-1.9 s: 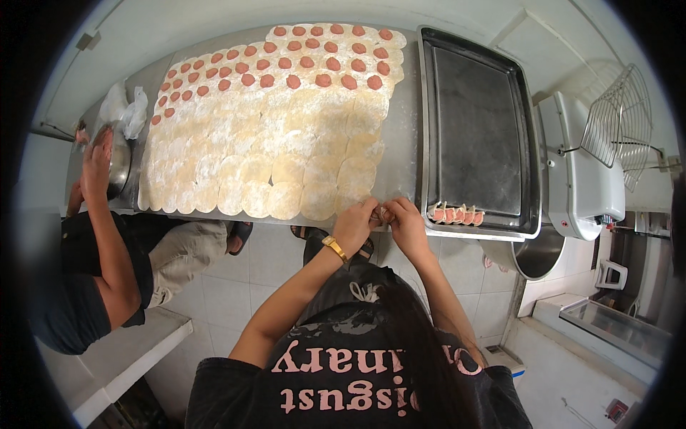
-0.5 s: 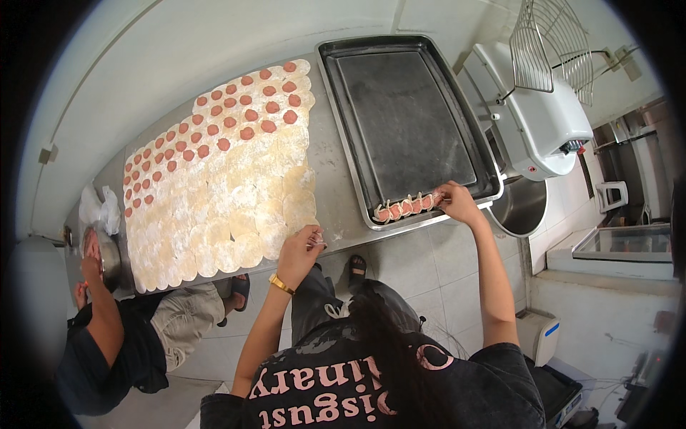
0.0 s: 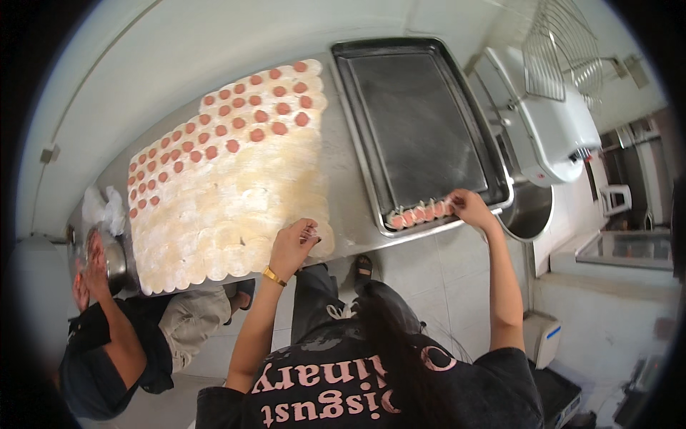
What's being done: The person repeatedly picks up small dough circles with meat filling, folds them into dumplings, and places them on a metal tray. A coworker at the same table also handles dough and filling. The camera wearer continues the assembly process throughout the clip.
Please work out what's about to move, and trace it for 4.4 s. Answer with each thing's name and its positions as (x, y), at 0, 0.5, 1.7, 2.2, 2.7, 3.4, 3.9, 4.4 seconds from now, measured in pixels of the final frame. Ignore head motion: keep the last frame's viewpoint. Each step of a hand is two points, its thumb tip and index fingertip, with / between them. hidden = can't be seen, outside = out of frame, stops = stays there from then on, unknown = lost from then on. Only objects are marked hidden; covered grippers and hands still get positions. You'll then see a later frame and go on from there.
meat-filled dough dumpling: (209, 100) (209, 100) (217, 134) (339, 228) (340, 231) (336, 230) (342, 240) (349, 242)
left hand: (316, 237)/(313, 225) (201, 123)/(199, 122) (194, 143)/(205, 133) (317, 222)/(329, 211) (330, 239)/(329, 224) (329, 243)/(324, 232) (342, 249)/(336, 241) (350, 251)/(342, 237)
right hand: (455, 209)/(450, 201) (472, 214)/(459, 202) (447, 211)/(441, 202) (353, 215)/(346, 214) (352, 235)/(347, 223) (351, 236)/(350, 225) (355, 238)/(348, 228) (363, 243)/(354, 232)

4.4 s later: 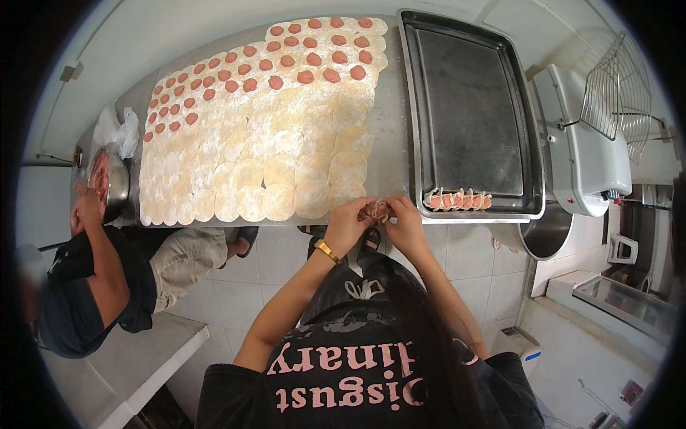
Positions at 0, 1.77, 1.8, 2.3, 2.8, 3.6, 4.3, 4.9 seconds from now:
meat-filled dough dumpling: (378, 210) (381, 211) (381, 211) (379, 205) (380, 204) (424, 195) (494, 199) (494, 201)
left hand: (375, 220)/(371, 203) (373, 214)/(372, 201) (374, 216)/(372, 203) (373, 214)/(372, 201) (374, 211)/(374, 198) (364, 211)/(362, 197) (382, 221)/(382, 207) (380, 219)/(382, 207)
right hand: (391, 215)/(385, 201) (391, 212)/(385, 197) (390, 213)/(383, 199) (389, 210)/(384, 195) (392, 209)/(384, 194) (428, 203)/(426, 189) (494, 206)/(489, 192) (500, 207)/(490, 194)

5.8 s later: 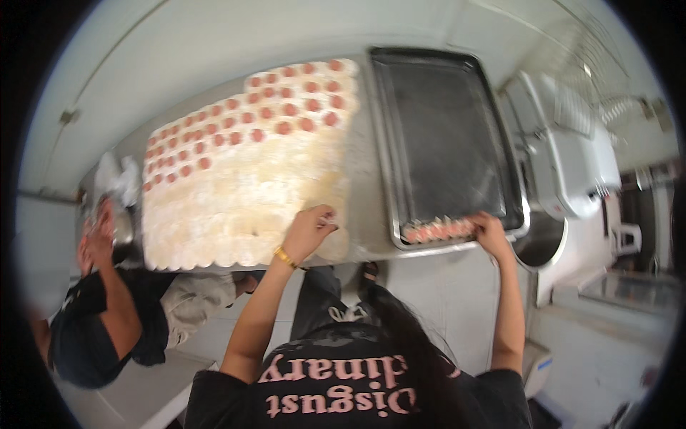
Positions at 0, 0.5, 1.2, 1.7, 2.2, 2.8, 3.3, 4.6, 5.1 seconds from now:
meat-filled dough dumpling: (254, 82) (254, 82) (262, 85) (241, 73) (335, 211) (327, 242) (303, 236) (377, 279) (380, 260)
left hand: (331, 224)/(332, 212) (242, 96)/(239, 94) (255, 90)/(250, 91) (233, 74)/(242, 72) (316, 202)/(332, 194) (300, 234)/(310, 224) (276, 235)/(284, 222) (342, 285)/(342, 269) (344, 264)/(346, 248)
right hand: (480, 228)/(467, 217) (508, 246)/(498, 227) (508, 267)/(504, 249) (501, 256)/(499, 238) (373, 214)/(363, 206) (494, 214)/(489, 200) (437, 209)/(414, 204) (450, 208)/(436, 214) (468, 206)/(455, 210)

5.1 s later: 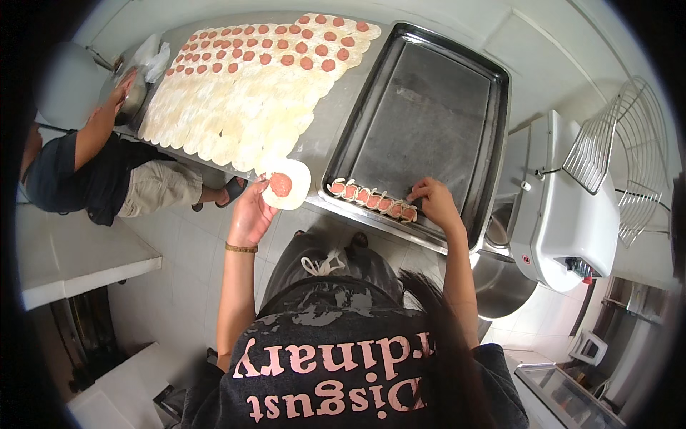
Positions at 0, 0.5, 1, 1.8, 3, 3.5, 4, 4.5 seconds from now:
meat-filled dough dumpling: (284, 184) (274, 169) (280, 175) (310, 184) (301, 187) (305, 191) stops
left hand: (263, 180)/(275, 171) (256, 160)/(269, 154) (268, 160)/(286, 159) (292, 175)/(305, 169) (292, 188)/(294, 178) (296, 200)/(303, 182) (297, 198)/(299, 181) (300, 195)/(303, 181)
right hand: (424, 200)/(409, 198) (429, 214)/(421, 196) (299, 187)/(297, 178) (318, 199)/(323, 187) (306, 198)/(314, 181) (310, 203)/(314, 184) stops

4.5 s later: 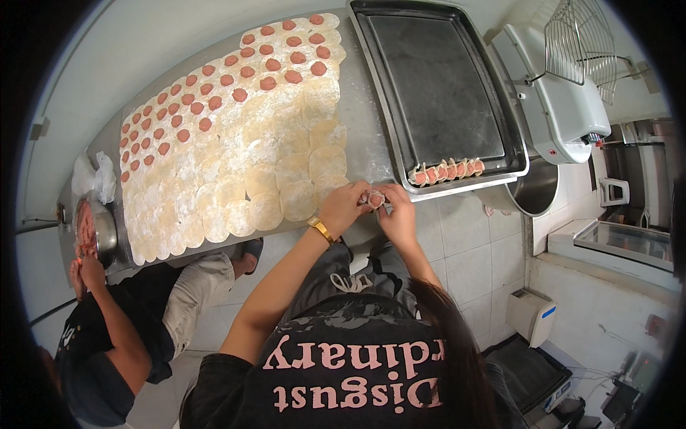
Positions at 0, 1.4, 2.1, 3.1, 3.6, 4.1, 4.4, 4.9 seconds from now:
meat-filled dough dumpling: (375, 198) (373, 194) (381, 188) (380, 180) (379, 180) (375, 183) (374, 184) (456, 150)
left hand: (370, 207)/(365, 191) (365, 201)/(362, 188) (375, 197)/(374, 187) (251, 252)/(242, 246) (258, 247)/(247, 239) (258, 241)/(245, 232) (263, 243)/(251, 233) (321, 223)/(311, 207)
right hand: (386, 204)/(378, 187) (381, 202)/(377, 182) (380, 197)/(374, 176) (379, 192)/(373, 171) (381, 192)/(374, 174) (382, 191)/(370, 172) (380, 190)/(371, 176) (460, 161)/(456, 143)

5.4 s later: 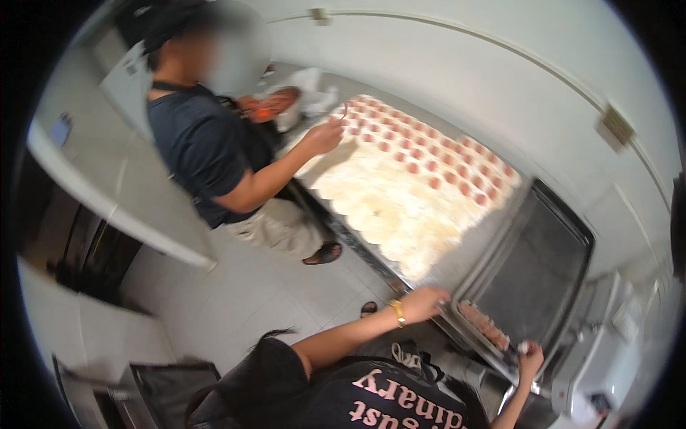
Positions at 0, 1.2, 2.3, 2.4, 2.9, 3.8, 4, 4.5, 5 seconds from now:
meat-filled dough dumpling: (503, 343) (503, 343) (503, 343) (503, 343) (503, 343) (498, 341) (497, 341) (491, 336) (501, 343)
meat-filled dough dumpling: (523, 347) (510, 346) (503, 349) (503, 350) (501, 340) (505, 347) (504, 347) (498, 341) (508, 348)
left hand: (437, 309)/(446, 297) (423, 312)/(429, 296) (429, 312)/(438, 296) (430, 312)/(438, 296) (446, 319)/(469, 294) (477, 351)/(496, 337) (477, 351)/(497, 335) (472, 345)/(489, 332) (476, 296)/(490, 275)
right hand: (520, 353)/(526, 343) (508, 353)/(510, 340) (506, 351)/(503, 344) (506, 351)/(502, 344) (503, 348)/(499, 337) (503, 347)/(502, 340) (504, 346)/(502, 340) (502, 344)/(496, 339) (515, 323)/(516, 309)

